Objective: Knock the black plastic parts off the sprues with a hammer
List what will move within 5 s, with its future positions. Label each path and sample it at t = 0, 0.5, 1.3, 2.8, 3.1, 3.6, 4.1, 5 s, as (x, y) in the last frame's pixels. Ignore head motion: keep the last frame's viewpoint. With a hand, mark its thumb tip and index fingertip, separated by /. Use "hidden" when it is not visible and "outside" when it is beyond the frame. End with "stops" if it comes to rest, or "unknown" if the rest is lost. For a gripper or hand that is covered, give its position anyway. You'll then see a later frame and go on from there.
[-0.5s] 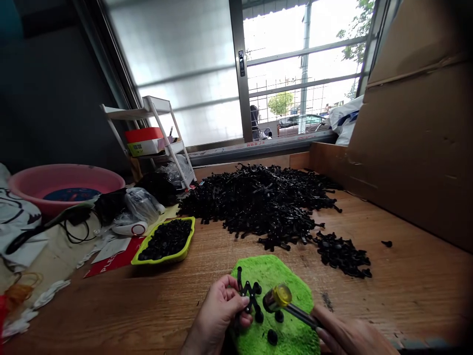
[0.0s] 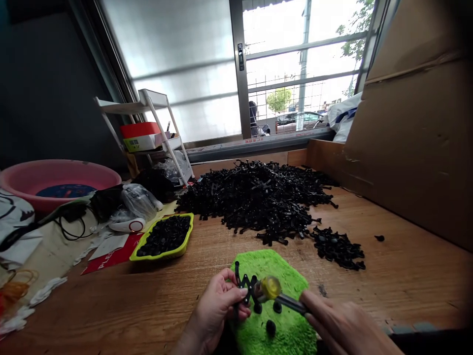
small hammer with yellow tip: hidden hidden (283, 302) (294, 278) (287, 281) (322, 261) (318, 277) (312, 283)
black plastic sprue: (246, 287) (249, 289) (247, 289) (262, 286) (259, 286) (247, 259) (262, 260) (266, 267)
left hand: (250, 289)/(240, 286) (254, 291)/(243, 287) (254, 289)/(241, 285) (260, 280)/(262, 294) (261, 280)/(261, 297) (246, 263)/(251, 256) (270, 262)/(262, 258) (277, 269)/(267, 260)

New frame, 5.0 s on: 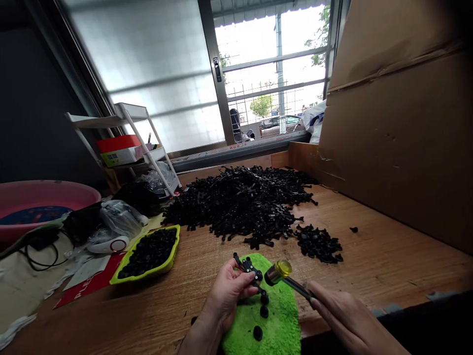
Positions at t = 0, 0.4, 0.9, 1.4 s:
small hammer with yellow tip: (290, 282) (288, 284) (279, 291) (279, 291)
right hand: (302, 291)/(298, 286) (315, 303)/(315, 316) (309, 313)/(303, 315) (307, 309)/(303, 312)

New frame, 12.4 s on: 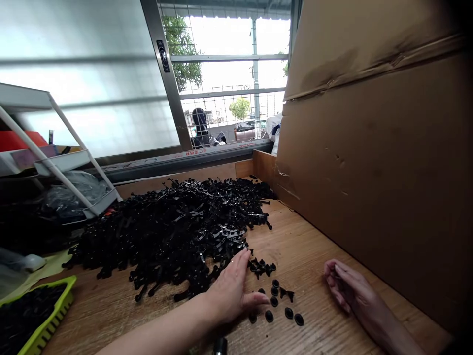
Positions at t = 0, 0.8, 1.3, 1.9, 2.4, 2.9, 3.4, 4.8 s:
handful of black plastic caps: (274, 290) (274, 290) (274, 290) (277, 287) (277, 289) (292, 311) (296, 309) (210, 271)
left hand: (267, 303)/(251, 253) (256, 266)/(250, 243) (269, 285)/(256, 244) (282, 342)/(281, 261) (273, 350)/(284, 268) (313, 354)/(321, 310) (311, 323)/(298, 304) (210, 249)/(213, 260)

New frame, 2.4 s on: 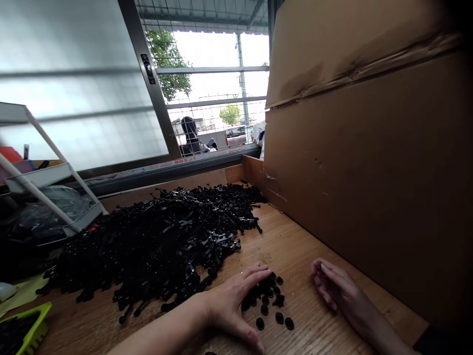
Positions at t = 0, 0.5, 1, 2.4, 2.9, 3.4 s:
handful of black plastic caps: (269, 295) (285, 317) (289, 314) (201, 282) outside hidden
left hand: outside/(273, 272) outside/(311, 313) (302, 327)/(290, 308) (198, 259)/(202, 270) outside (187, 321)/(192, 285)

